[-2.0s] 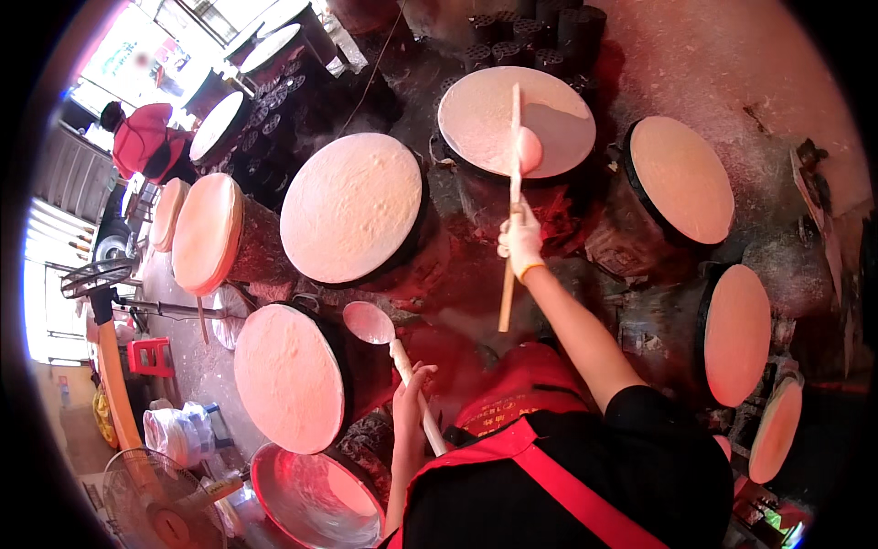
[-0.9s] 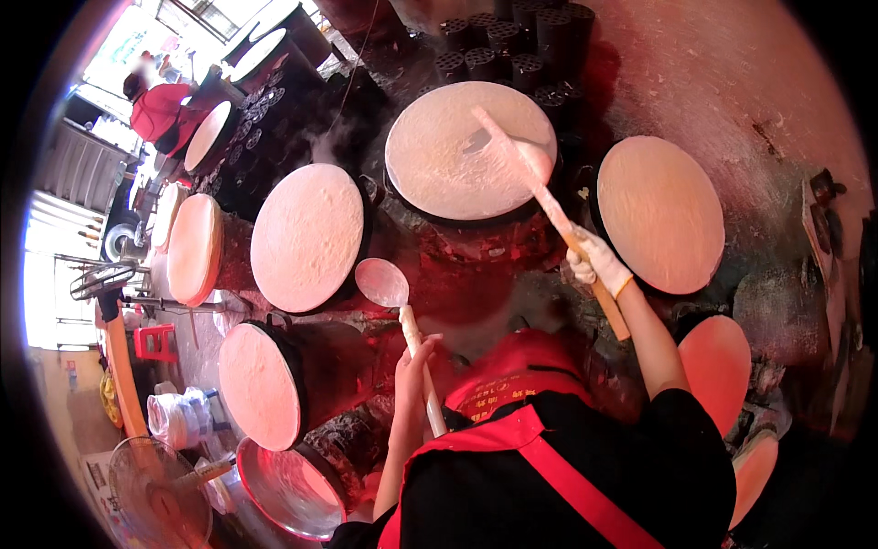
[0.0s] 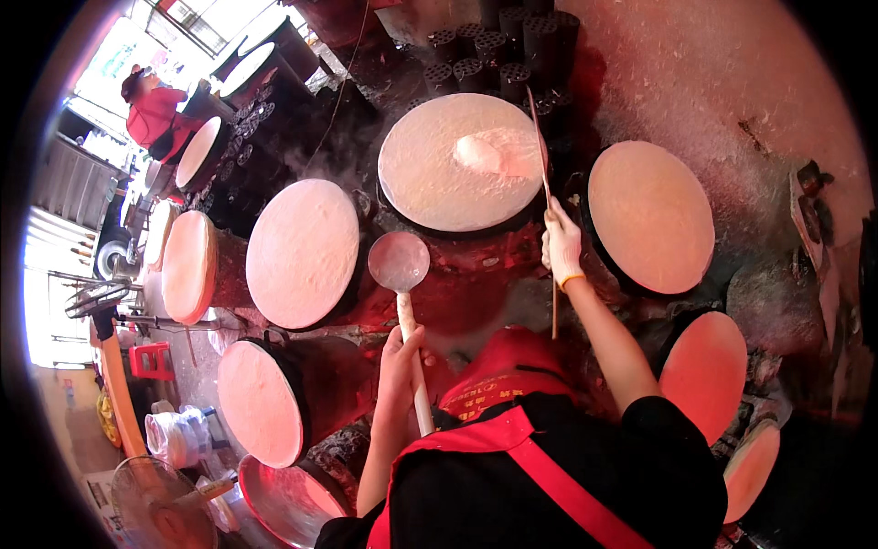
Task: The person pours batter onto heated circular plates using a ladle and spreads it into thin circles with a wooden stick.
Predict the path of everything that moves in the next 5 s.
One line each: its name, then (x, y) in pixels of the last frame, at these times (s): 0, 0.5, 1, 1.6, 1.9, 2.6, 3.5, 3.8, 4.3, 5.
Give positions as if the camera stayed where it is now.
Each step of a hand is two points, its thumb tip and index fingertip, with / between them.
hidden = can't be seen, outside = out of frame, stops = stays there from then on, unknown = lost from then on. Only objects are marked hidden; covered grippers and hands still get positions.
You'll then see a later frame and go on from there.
metal ladle with pale handle: (403, 302) (421, 266) (434, 213) (410, 288) (429, 261) (478, 237) (388, 384) (366, 438) (343, 529) (323, 519)
long flat wooden stick: (549, 206) (531, 227) (496, 252) (557, 221) (560, 249) (539, 257) (552, 312) (413, 290) (307, 458) (134, 269)
thin round pancake: (259, 404) (259, 404) (259, 404) (259, 404) (259, 404) (259, 404) (259, 404) (259, 404) (259, 404) (169, 338)
left hand: (422, 327)/(419, 327) (436, 283)/(436, 292) (455, 217)/(456, 216) (420, 293)/(420, 300) (444, 272)/(438, 282) (493, 243)/(490, 248) (387, 394)/(399, 383) (368, 447)/(374, 436) (348, 527)/(351, 526) (326, 521)/(326, 513)
right hand: (550, 215)/(550, 201) (537, 231)/(529, 217) (505, 259)/(496, 247) (556, 240)/(558, 219) (575, 276)/(576, 255) (546, 276)/(548, 254) (574, 345)/(575, 317) (459, 331)/(452, 311) (311, 435)/(305, 434) (118, 298)/(124, 293)

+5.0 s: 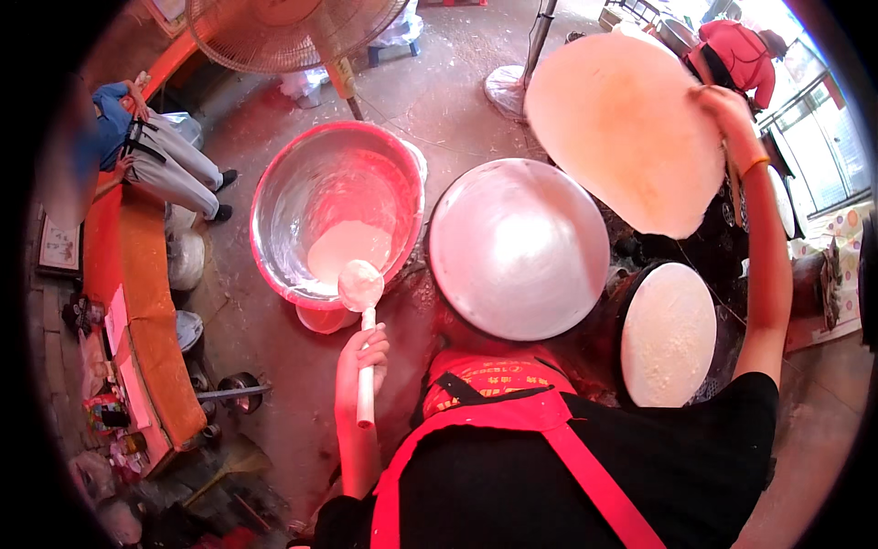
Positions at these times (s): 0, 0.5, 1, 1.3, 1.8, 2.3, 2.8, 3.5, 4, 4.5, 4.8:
metal ladle with pale handle: (369, 321) (373, 348) (368, 354) (330, 305) (336, 288) (365, 268) (345, 276) (293, 246) (217, 186) (421, 156) (566, 251)
long flat wooden stick: (727, 151) (708, 192) (711, 204) (533, 191) (353, 202) (419, 294) (397, 284) (389, 309) (359, 233) (535, 291) (590, 321)
thin round pancake: (624, 133) (651, 140) (667, 144) stops
left hand: (370, 329)/(379, 325) (367, 357)/(382, 348) (359, 367)/(376, 355) (330, 312)/(336, 313) (343, 286)/(338, 284) (367, 274)/(361, 276) (348, 277)/(343, 277) (306, 254)/(308, 244) (218, 187)/(215, 192) (418, 162)/(415, 170) (555, 267)/(551, 250)
right hand: (701, 92)/(693, 93) (697, 180)/(694, 184) (710, 195)/(701, 194) (563, 202)/(550, 207) (360, 193)/(358, 201) (443, 318)/(438, 303) (409, 296)/(409, 288) (439, 365)/(423, 329) (425, 285)/(403, 262) (525, 377)/(532, 353) (577, 357)/(597, 334)

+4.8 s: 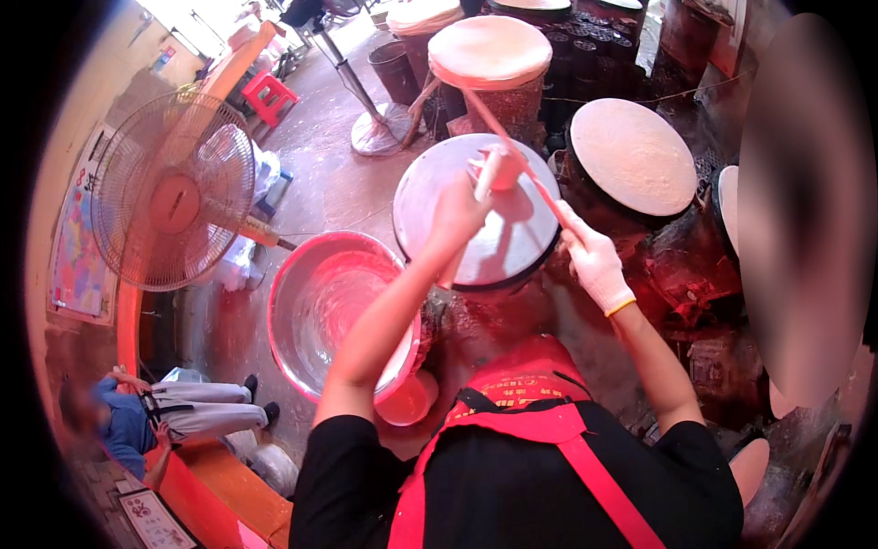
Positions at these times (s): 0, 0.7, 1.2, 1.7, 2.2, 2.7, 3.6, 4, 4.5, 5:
metal ladle with pale handle: (484, 181) (430, 171) (362, 334) (345, 358) (364, 355) (392, 366) (431, 400) (417, 375) (399, 367) (369, 439)
long flat wooden stick: (549, 202) (536, 232) (519, 230) (520, 232) (537, 219) (552, 201) (538, 192) (576, 231) (567, 277) (422, 266)
left hand: (489, 198)/(475, 192) (442, 188)/(452, 196) (390, 338)/(391, 347) (371, 359)/(370, 368) (389, 360)/(390, 368) (425, 367)/(420, 357) (464, 397)/(455, 388) (450, 378)/(445, 368) (423, 380)/(426, 380) (396, 452)/(400, 447)
right hand: (570, 234)/(564, 204) (539, 248)/(540, 228) (518, 235)/(522, 222) (523, 243)/(526, 224) (540, 226)/(539, 211) (562, 206)/(555, 194) (548, 192)/(532, 190) (588, 231)/(574, 227) (578, 315)/(555, 312) (422, 268)/(422, 258)

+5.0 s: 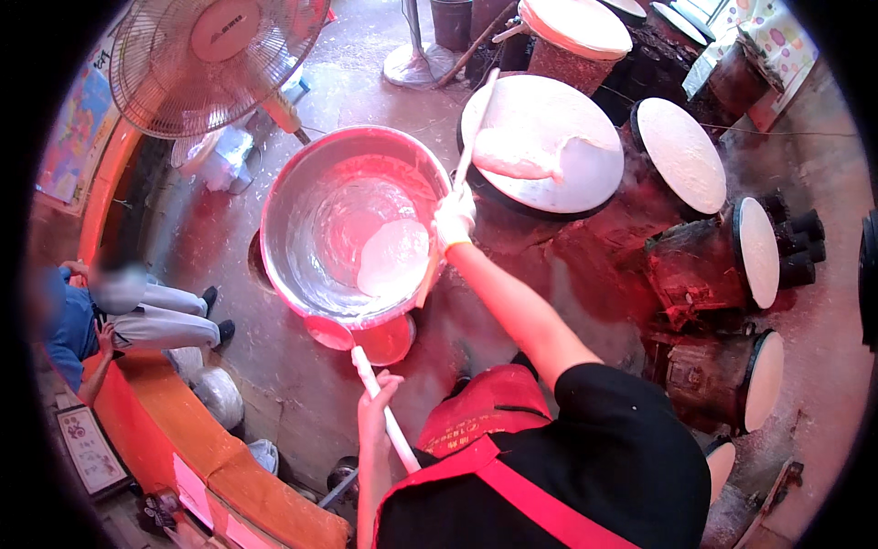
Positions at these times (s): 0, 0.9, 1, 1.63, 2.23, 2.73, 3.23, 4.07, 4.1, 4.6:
metal ladle with pale handle: (362, 364) (422, 311) (440, 299) (520, 266) (529, 245) (508, 216) (532, 190) (614, 259) (617, 261) (741, 324)
long flat wooden stick: (458, 185) (572, 235) (588, 228) (589, 195) (606, 207) (595, 218) (604, 212) (662, 303) (660, 307) (715, 429)
left hand: (394, 385)/(397, 379) (455, 330)/(459, 327) (472, 320)/(474, 315) (541, 285)/(536, 290) (546, 264)/(543, 270) (522, 229)/(519, 234) (534, 200)/(534, 206) (603, 271)/(599, 274) (609, 271)/(607, 275) (734, 322)/(740, 335)
right hand: (459, 186)/(460, 178) (586, 256)/(576, 247) (598, 236)/(587, 224) (598, 204)/(587, 190) (607, 216)/(605, 203) (610, 240)/(604, 227) (611, 229)/(600, 219) (644, 313)/(646, 309) (649, 314)/(648, 312) (721, 423)/(713, 422)

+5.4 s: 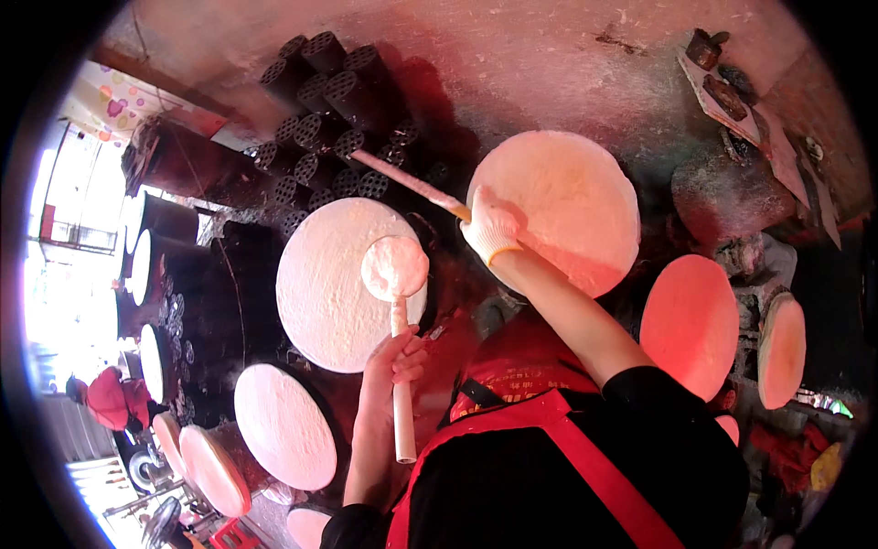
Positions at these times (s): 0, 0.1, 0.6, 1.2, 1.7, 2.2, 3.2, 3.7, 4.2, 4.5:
metal ladle with pale handle: (398, 314) (399, 300) (464, 226) (567, 263) (622, 294) (626, 222) (484, 200) (433, 289) (426, 338) (436, 350)
long flat wooden stick: (456, 207) (454, 206) (805, 205) (803, 402) (761, 408) (720, 331) (625, 271) (598, 255) (587, 256) (615, 235)
thin round pancake: (554, 214) (554, 210) (714, 192) (800, 336) (778, 344) stops
left hand: (403, 331)/(414, 327) (407, 318)/(415, 314) (462, 242)/(472, 243) (551, 267)/(574, 254) (624, 321)/(610, 302) (629, 229)/(628, 233) (487, 224)/(485, 205) (438, 291)/(445, 318) (434, 333)/(452, 342) (446, 349)/(461, 348)
right hand: (469, 222)/(485, 196) (473, 222)/(483, 211) (793, 205)/(784, 199) (802, 391)/(797, 397) (768, 403)/(767, 400) (719, 348)/(707, 359) (613, 296)/(620, 277) (605, 271)/(601, 249) (594, 275)/(585, 251) (623, 246)/(615, 227)

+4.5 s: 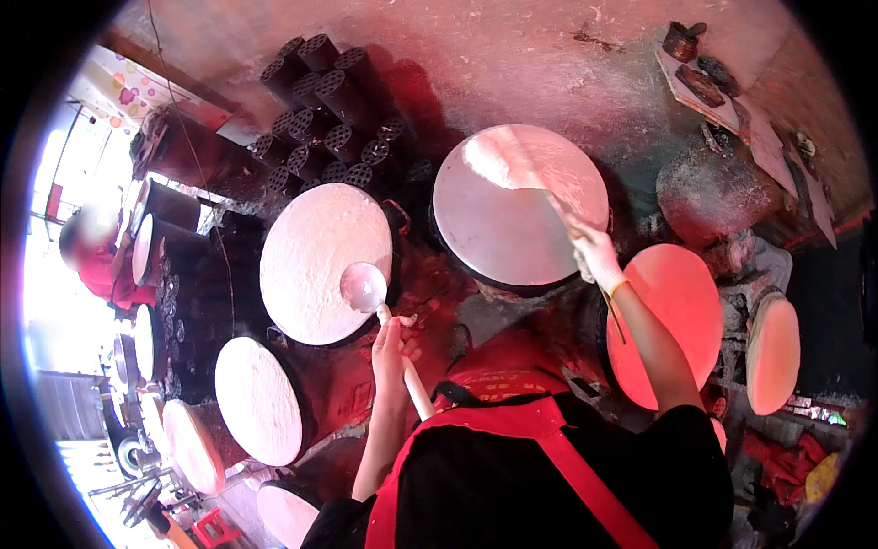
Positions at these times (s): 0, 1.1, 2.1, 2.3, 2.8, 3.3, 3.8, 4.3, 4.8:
metal ladle with pale handle: (386, 318) (402, 365) (298, 368) (293, 378) (323, 368) (391, 361) (419, 354) (443, 339) (454, 317)
long flat wooden stick: (572, 228) (552, 245) (424, 229) (441, 259) (459, 290) (528, 308) (550, 264) (581, 294) (556, 292)
left hand: (395, 319)/(408, 320) (421, 367)/(426, 361) (309, 385)/(322, 386) (305, 392)/(316, 393) (338, 383)/(346, 382) (391, 371)/(412, 373) (406, 367)/(425, 360) (444, 355)/(453, 358) (462, 334)/(460, 337)
right hand: (579, 238)/(573, 221) (581, 262)/(566, 250) (429, 230)/(419, 229) (440, 265)/(445, 251) (463, 298)/(459, 282) (537, 327)/(533, 309) (555, 268)/(554, 253) (584, 292)/(593, 272) (559, 307)/(558, 291)

